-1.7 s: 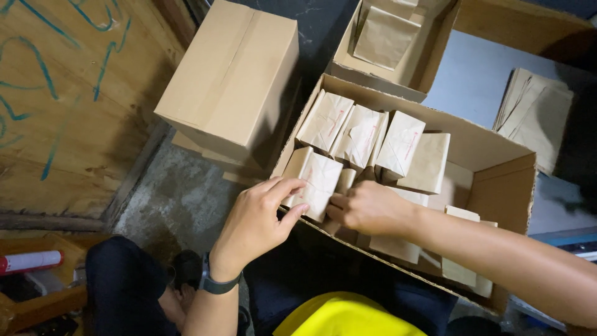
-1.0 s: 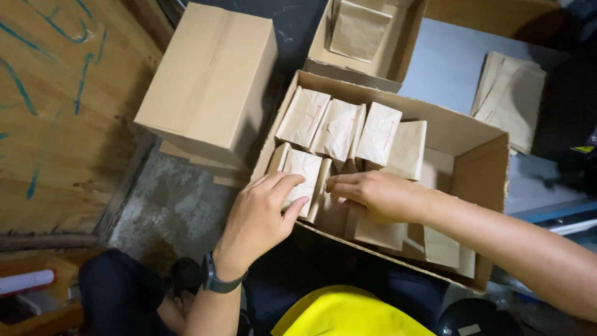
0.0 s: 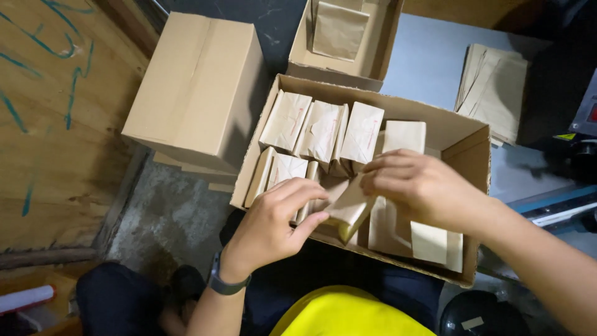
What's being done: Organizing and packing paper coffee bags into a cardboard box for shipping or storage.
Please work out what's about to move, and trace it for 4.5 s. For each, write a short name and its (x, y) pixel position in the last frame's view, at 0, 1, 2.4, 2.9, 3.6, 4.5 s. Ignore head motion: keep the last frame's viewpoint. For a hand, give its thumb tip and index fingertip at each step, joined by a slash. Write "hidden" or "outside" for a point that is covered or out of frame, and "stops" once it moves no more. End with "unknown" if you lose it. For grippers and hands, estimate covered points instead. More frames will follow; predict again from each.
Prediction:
folded brown paper coffee bag: (351, 205) (354, 188) (329, 181) (326, 174) stops
folded brown paper coffee bag: (404, 140) (406, 167) (391, 157) (381, 158) (388, 153) (373, 141)
left hand: (329, 215)/(333, 200) (356, 197)/(360, 170) (342, 198)/(325, 164) (341, 197)/(324, 165) (344, 197)/(325, 164) (347, 189)/(320, 156)
right hand: (374, 190)/(371, 197) (430, 155)/(413, 151) (415, 157)/(428, 146) (392, 168)/(412, 150) (395, 136)/(402, 133) (377, 152)/(392, 170)

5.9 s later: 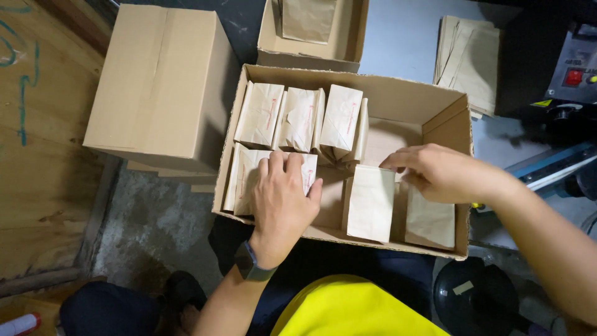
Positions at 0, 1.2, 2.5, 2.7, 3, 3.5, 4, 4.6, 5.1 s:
folded brown paper coffee bag: (369, 203) (357, 191) (390, 179) (416, 176) (367, 210) (334, 207) (327, 189) (325, 195) (321, 189)
folded brown paper coffee bag: (430, 222) (430, 222) (430, 222) (430, 222) (430, 222) (430, 222) (430, 222) (430, 222) (401, 218)
left hand: (318, 179)/(300, 162) (328, 194)/(331, 188) (356, 206)/(326, 203) (348, 210)/(331, 202) (321, 197)/(322, 185) (311, 198)/(316, 179) (331, 200)/(335, 188) (328, 206)/(339, 200) (337, 212)/(338, 200)
right hand: (407, 177)/(384, 169) (356, 173)/(359, 171) (393, 188)/(403, 150) (417, 194)/(427, 160) (390, 222)/(363, 215) (349, 214)/(339, 204) (350, 220)/(343, 199) (410, 178)/(419, 171) (403, 211)/(399, 184)

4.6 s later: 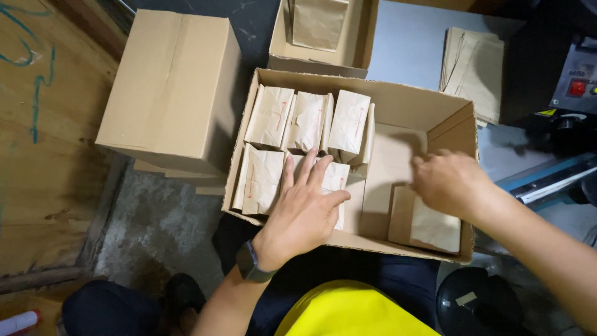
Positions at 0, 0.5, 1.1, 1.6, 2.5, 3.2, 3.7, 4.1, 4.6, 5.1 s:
folded brown paper coffee bag: (334, 191) (330, 185) (326, 185) (320, 185) (328, 186) (328, 186) (328, 186) (357, 199) (362, 200) (373, 202)
folded brown paper coffee bag: (429, 222) (412, 217) (357, 201) (351, 195) (343, 193) (363, 198) (375, 199) (379, 200) (390, 203) (386, 204)
left hand: (335, 206)/(345, 200) (344, 211)/(344, 200) (345, 212)/(347, 196) (343, 209)/(344, 186) (275, 186)/(268, 174) (308, 202)/(302, 183) (314, 208)/(310, 195) (348, 193)/(369, 185) (368, 209)/(374, 209) (310, 188)/(358, 178)
right hand: (415, 182)/(423, 175) (408, 213)/(403, 187) (356, 202)/(365, 186) (349, 214)/(353, 190) (363, 231)/(345, 213) (353, 204)/(379, 220) (375, 205)/(398, 221) (380, 210)/(403, 222) (386, 218)/(409, 222) (403, 209)/(398, 171)

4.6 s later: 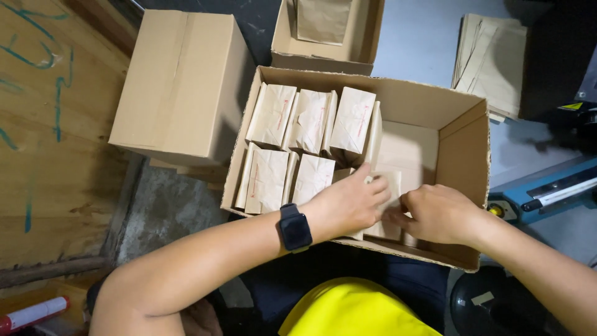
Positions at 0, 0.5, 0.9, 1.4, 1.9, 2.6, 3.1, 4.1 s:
folded brown paper coffee bag: (356, 203) (355, 210) (377, 171) (447, 169) (404, 198) (334, 196) (327, 199) (337, 200)
left hand: (371, 209)/(377, 209) (308, 189)/(357, 179) (355, 190)/(361, 153) (374, 219)/(373, 215) (340, 210)/(335, 212) (333, 211)/(333, 196) (324, 203)/(331, 200) (324, 198)/(339, 188)
right hand: (389, 219)/(414, 223) (407, 210)/(402, 170) (387, 201)/(382, 187) (460, 181)/(457, 161) (416, 204)/(417, 201) (347, 210)/(345, 196) (406, 183)/(406, 173) (385, 209)/(397, 193)

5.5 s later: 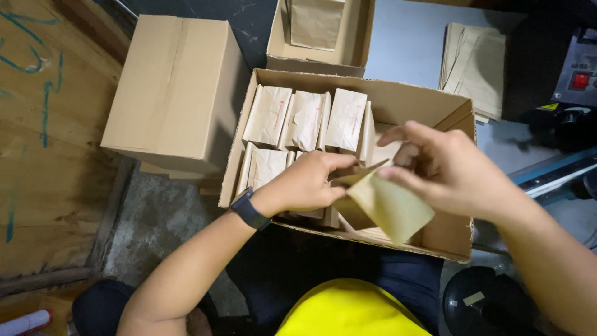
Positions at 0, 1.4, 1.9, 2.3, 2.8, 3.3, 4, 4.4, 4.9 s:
folded brown paper coffee bag: (389, 203) (398, 207) (382, 182) (387, 173) (397, 204) (361, 196) (349, 193) (355, 185) (356, 181)
left hand: (353, 194)/(352, 186) (358, 210)/(374, 159) (353, 176)/(360, 173) (357, 176)/(361, 168) (352, 200)/(357, 171) (341, 187)/(365, 166) (349, 208)/(360, 197) (354, 206)/(365, 195) (357, 202)/(369, 197)
right hand: (381, 176)/(378, 151) (421, 203)/(419, 193) (388, 179)/(388, 152) (398, 191)/(415, 131) (393, 186)/(385, 171) (356, 189)/(371, 175) (367, 7)/(364, 9) outside outside

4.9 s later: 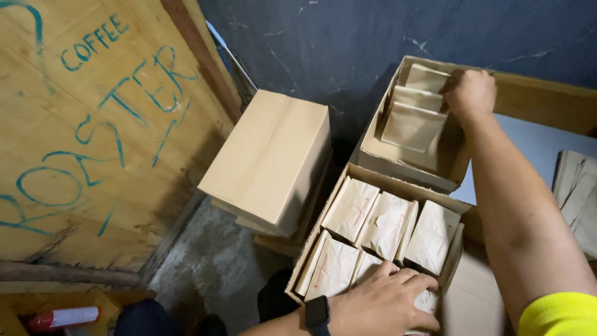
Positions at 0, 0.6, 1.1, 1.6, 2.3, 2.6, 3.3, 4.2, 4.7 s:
folded brown paper coffee bag: (424, 303) (409, 328) (407, 317) (412, 321) stops
folded brown paper coffee bag: (429, 79) (514, 135) outside outside (440, 330) outside stops
pair of folded brown paper coffee bags: (413, 121) (413, 121) (413, 121) (413, 121) (413, 121) (413, 121) (411, 121) (485, 131) (533, 248)
left hand: (423, 333)/(438, 329) (417, 332)/(435, 317) (411, 326)/(432, 292) (414, 333)/(438, 294) (416, 335)/(435, 319) (426, 317)/(438, 303) (409, 119)/(413, 100) (464, 135)/(446, 145) (518, 284)/(508, 274)
right hand: (451, 95)/(448, 86) outside outside outside outside outside outside outside/(557, 308) (545, 314)/outside

